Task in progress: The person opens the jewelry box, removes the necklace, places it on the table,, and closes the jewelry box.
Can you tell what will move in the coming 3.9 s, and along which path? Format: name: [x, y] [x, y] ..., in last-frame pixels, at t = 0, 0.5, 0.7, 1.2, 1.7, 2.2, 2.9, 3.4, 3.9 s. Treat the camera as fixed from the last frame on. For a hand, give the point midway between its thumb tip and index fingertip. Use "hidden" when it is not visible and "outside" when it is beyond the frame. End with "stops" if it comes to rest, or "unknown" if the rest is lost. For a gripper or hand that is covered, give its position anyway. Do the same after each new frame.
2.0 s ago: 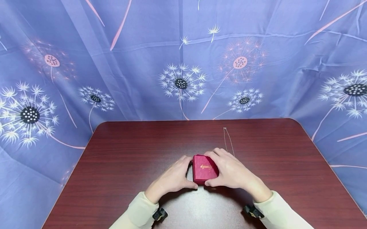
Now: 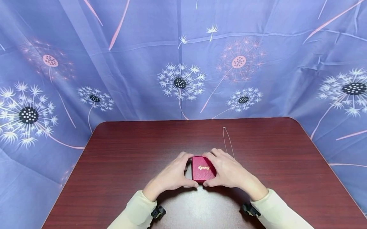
right hand: [205, 170] [213, 169] stops

